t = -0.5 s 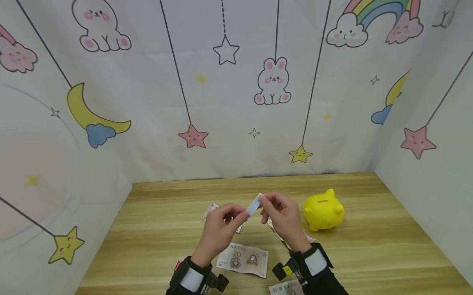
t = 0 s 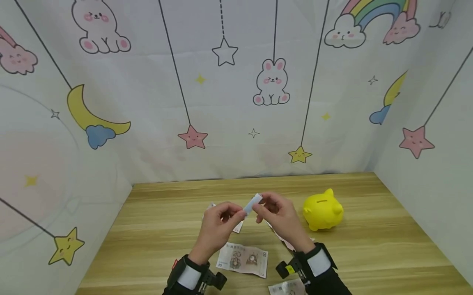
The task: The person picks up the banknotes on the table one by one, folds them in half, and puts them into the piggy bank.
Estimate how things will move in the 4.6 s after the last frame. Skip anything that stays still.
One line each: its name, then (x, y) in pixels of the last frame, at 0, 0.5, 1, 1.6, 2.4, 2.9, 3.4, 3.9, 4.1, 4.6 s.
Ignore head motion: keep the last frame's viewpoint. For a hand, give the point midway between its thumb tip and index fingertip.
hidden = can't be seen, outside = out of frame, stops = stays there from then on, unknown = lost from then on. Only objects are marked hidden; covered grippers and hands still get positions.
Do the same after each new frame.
folded bluish banknote: (252, 204) (256, 206) (264, 203) (313, 188) (320, 196) (320, 196) (321, 199) hidden hidden hidden
left hand: (242, 211) (245, 211) (254, 208) (293, 202) (318, 205) stops
right hand: (250, 202) (252, 203) (262, 201) (308, 187) (313, 193) (314, 195) (318, 201) (316, 199) (316, 198) (316, 203)

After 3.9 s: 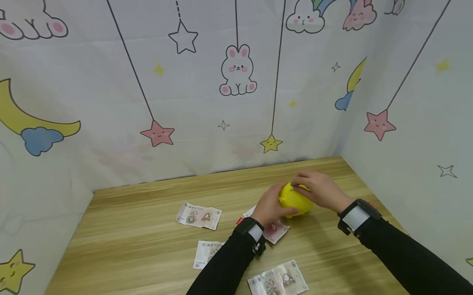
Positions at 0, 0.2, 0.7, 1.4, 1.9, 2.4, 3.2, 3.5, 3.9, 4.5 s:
left hand: (288, 194) (288, 194) (288, 194) (288, 194) (284, 192) (219, 186) (176, 211) (177, 217) (179, 210) (181, 208)
right hand: (288, 188) (288, 187) (289, 192) (291, 197) (281, 191) (252, 193) (234, 214) (234, 222) (231, 220) (227, 201)

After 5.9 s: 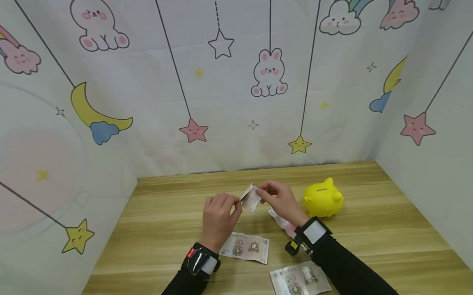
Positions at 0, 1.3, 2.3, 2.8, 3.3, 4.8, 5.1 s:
left hand: (234, 200) (243, 200) (242, 188) (239, 193) (239, 191) (239, 200) (241, 198)

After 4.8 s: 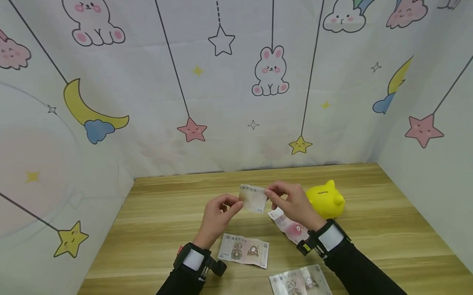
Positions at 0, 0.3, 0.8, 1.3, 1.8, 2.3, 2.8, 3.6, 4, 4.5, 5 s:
left hand: (238, 202) (241, 201) (242, 202) (240, 199) (237, 198) (236, 199) (239, 196) (239, 197) (243, 197) stops

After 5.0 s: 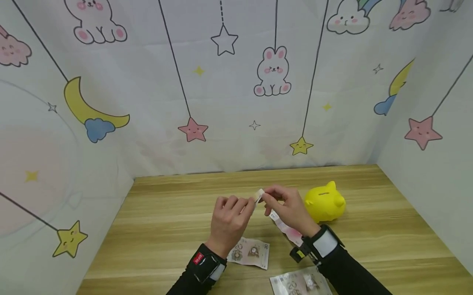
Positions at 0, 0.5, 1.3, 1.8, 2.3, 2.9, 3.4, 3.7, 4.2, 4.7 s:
pale brown 20 banknote: (259, 197) (257, 198) (251, 206) (250, 206) (251, 204) (253, 200) stops

